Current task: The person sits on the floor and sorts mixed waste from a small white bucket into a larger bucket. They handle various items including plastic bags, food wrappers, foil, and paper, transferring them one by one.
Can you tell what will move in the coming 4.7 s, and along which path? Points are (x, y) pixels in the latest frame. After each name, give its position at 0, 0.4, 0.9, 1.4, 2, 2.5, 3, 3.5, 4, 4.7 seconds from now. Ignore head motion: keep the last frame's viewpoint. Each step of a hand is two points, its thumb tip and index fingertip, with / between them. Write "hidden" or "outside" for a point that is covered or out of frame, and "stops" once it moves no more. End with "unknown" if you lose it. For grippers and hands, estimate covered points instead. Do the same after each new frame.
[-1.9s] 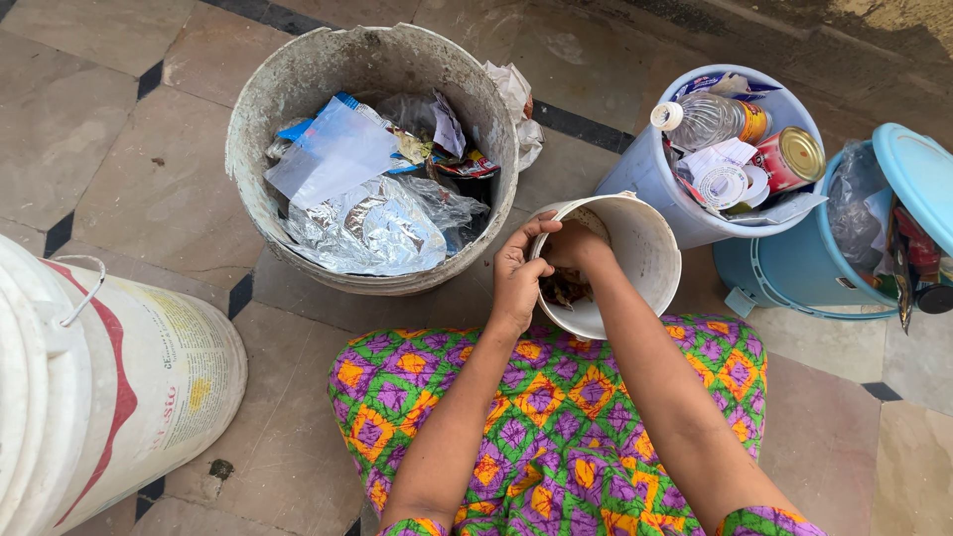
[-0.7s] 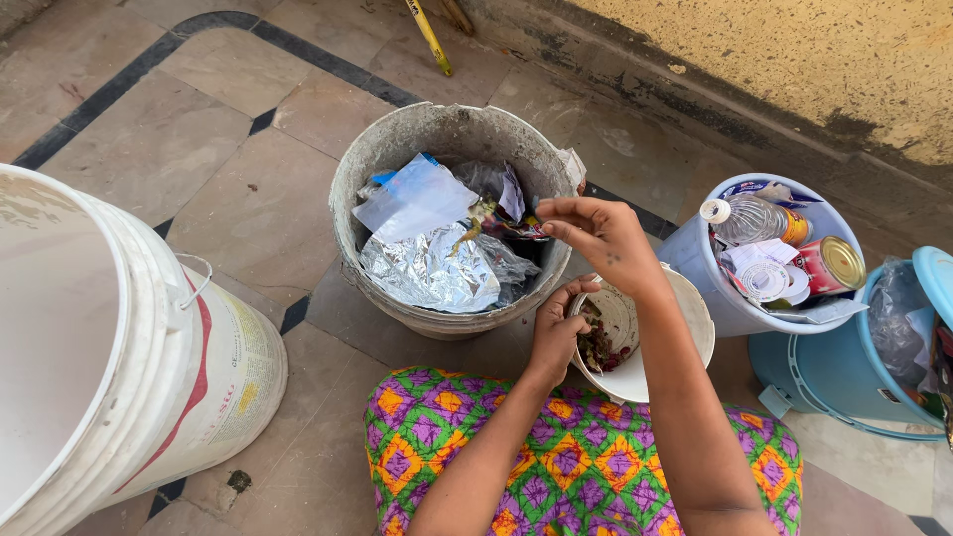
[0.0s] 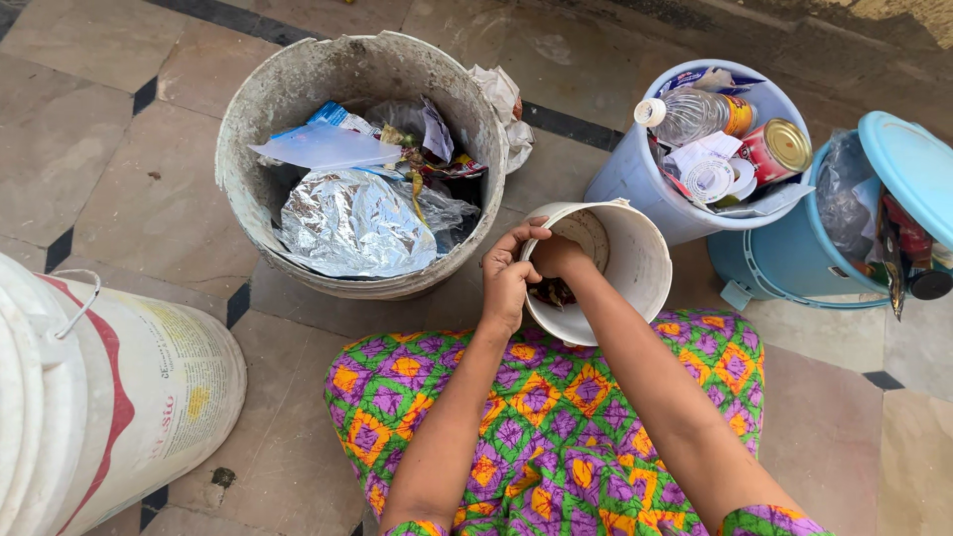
pale pink wilted flower: hidden hidden hidden (564, 195) (421, 206) stops
clump of wilted leaves and stems: hidden hidden hidden hidden hidden hidden hidden hidden (579, 185) (413, 169)
right hand: (531, 262)/(529, 248) (530, 267)/(531, 251) (563, 262)/(559, 240) (570, 214)/(557, 196) (522, 188)/(499, 184) (550, 250)/(546, 229) (531, 269)/(528, 252) (546, 262)/(550, 245) (567, 205)/(559, 182) (529, 199)/(507, 205)

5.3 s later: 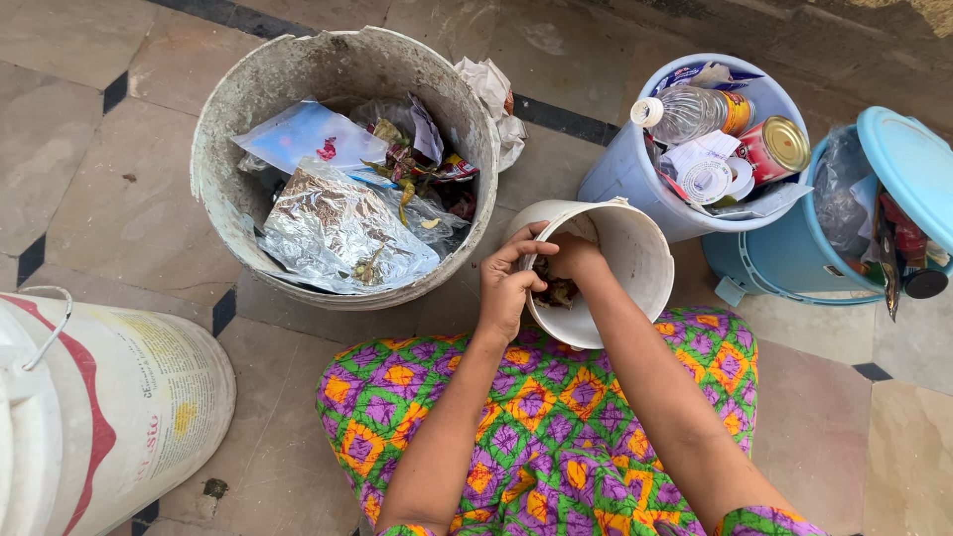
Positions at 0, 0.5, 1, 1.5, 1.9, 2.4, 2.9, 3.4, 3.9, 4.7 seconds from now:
small white bucket: (599, 274) (597, 272) (598, 275) (596, 277) (593, 276) (587, 266) (589, 273) (572, 279) (591, 273) (592, 275)
dark pink flower bud with petals: hidden hidden hidden hidden hidden (581, 258) (496, 168) (454, 210) hidden hidden
left hand: (537, 287)/(554, 250) (535, 285)/(554, 249) (539, 287)/(558, 251) (538, 287)/(559, 252) (536, 285)/(557, 250) (525, 274)/(541, 241) (524, 273)/(541, 245) (522, 273)/(538, 247) (531, 272)/(546, 250) (538, 281)/(550, 257)
right hand: (551, 263)/(545, 250) (538, 273)/(530, 260) (538, 269)/(531, 256) (540, 278)/(533, 265) (542, 283)/(534, 267) (590, 267)/(569, 259) (481, 176)/(449, 150) (563, 201)/(547, 211) (556, 291)/(548, 276) (551, 291)/(554, 285)

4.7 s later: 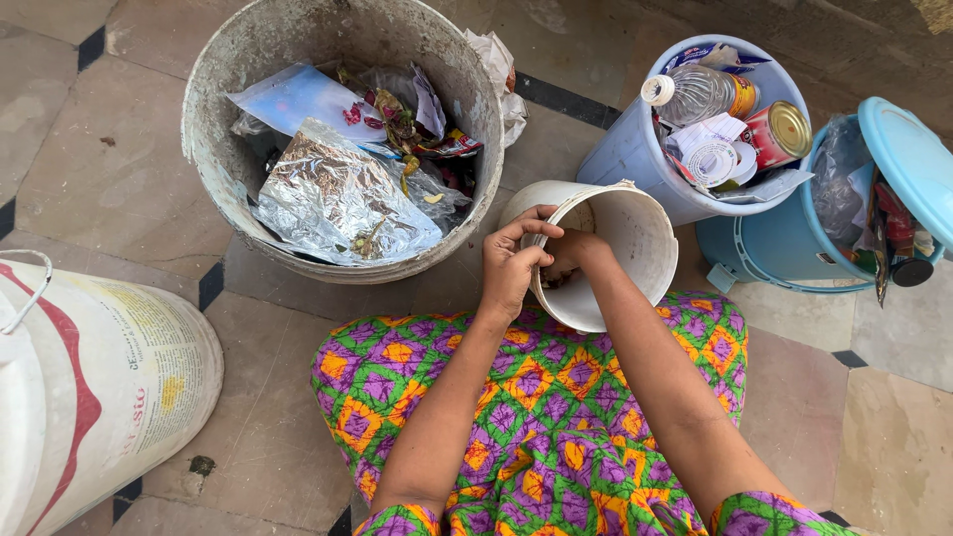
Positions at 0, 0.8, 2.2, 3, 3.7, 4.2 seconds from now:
small white bucket: (599, 255) (596, 257) (584, 256) (589, 250) (587, 250) (576, 240)
clump of red petals: hidden hidden hidden hidden (544, 273) (554, 246)
left hand: (543, 258)/(557, 234) (539, 259)/(556, 232) (522, 250)/(534, 225) (525, 252)/(536, 225) (522, 254)/(537, 224) (512, 242)/(522, 211)
right hand: (549, 272)/(551, 267) (545, 269)/(544, 260) (538, 167)/(519, 161) (520, 270)/(515, 260) (523, 261)/(521, 240) (576, 241)/(564, 232)

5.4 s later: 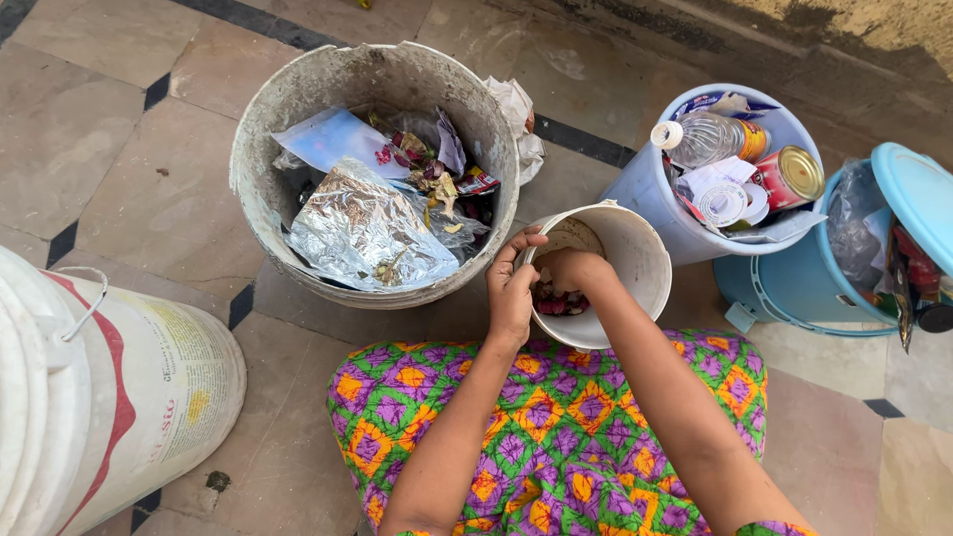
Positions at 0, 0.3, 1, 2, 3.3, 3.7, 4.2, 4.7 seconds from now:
clump of red petals: (558, 298) (559, 297) (559, 297) (417, 198) (359, 271) stops
small green flower stem: hidden hidden hidden hidden hidden hidden (570, 282) (521, 183)
left hand: (534, 275)/(545, 244) (540, 279)/(557, 249) (538, 281)/(555, 249) (530, 267)/(533, 228) (539, 285)/(561, 256) (544, 284)/(565, 256) (533, 272)/(549, 238) (527, 272)/(538, 239)
right hand: (557, 290)/(539, 279) (557, 316)/(547, 304) (560, 306)/(556, 302) (453, 174)/(438, 181) (547, 309)/(542, 303) (565, 312)/(555, 302) (579, 293)/(567, 280) (540, 186)/(537, 168)

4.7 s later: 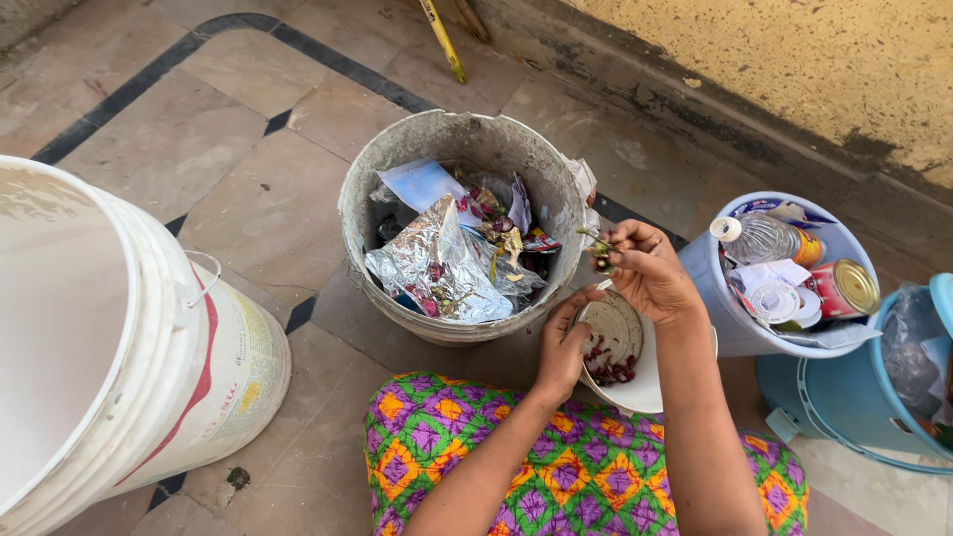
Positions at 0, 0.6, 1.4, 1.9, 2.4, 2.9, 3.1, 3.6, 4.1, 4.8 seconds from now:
small white bucket: (643, 345) (643, 343) (665, 365) (665, 363) (649, 345) (647, 345) (645, 341) (642, 347) (657, 364) (663, 368)
pinch of dark red petals: hidden hidden hidden hidden (619, 356) (637, 330) (636, 319) hidden hidden hidden
left hand: (586, 329)/(601, 301) (583, 326)/(596, 296) (605, 348)/(634, 329) (605, 347)/(634, 328) (591, 336)/(613, 306) (591, 338)/(606, 307) (591, 337)/(604, 303) (589, 337)/(604, 306) (601, 349)/(625, 325) (602, 354)/(630, 332)
right hand: (616, 253)/(615, 237) (583, 260)/(583, 252) (595, 365)/(591, 354) (617, 386)/(605, 375) (634, 357)/(619, 346) (656, 334)/(641, 320) (649, 317)/(638, 305) (559, 239)/(542, 243) (616, 356)/(610, 344) (598, 387)/(591, 381)

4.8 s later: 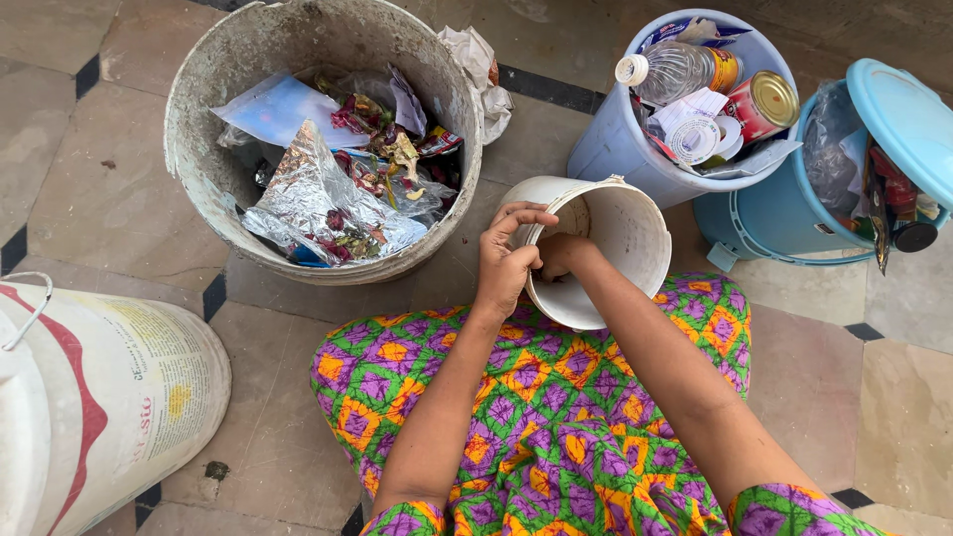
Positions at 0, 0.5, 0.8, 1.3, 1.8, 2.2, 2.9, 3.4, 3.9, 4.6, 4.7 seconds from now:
small white bucket: (594, 252) (591, 250) (586, 244) (569, 236) (560, 243) (581, 252) (592, 252) (589, 247) (580, 254) (590, 247) (595, 250)
pinch of leaf and petal scraps: hidden hidden (546, 272) (538, 205) (378, 193) stops
left hand: (531, 255)/(554, 223) (530, 254)/(551, 221) (523, 246)/(540, 213) (501, 237)/(510, 200) (504, 244)/(516, 204) (516, 252)/(534, 218) (527, 259)/(548, 225) (526, 249)/(546, 215) (522, 243)/(528, 204) (528, 248)/(547, 212) (534, 252)/(558, 217)
right hand: (548, 281)/(541, 276) (547, 283)/(546, 279) (549, 279)/(550, 279) (551, 218)/(536, 213) (483, 144)/(464, 151) (543, 252)/(538, 248) (540, 275)/(535, 276) (551, 291)/(546, 287) (531, 211)/(527, 195) (582, 241)/(567, 234) (568, 248)/(564, 226)

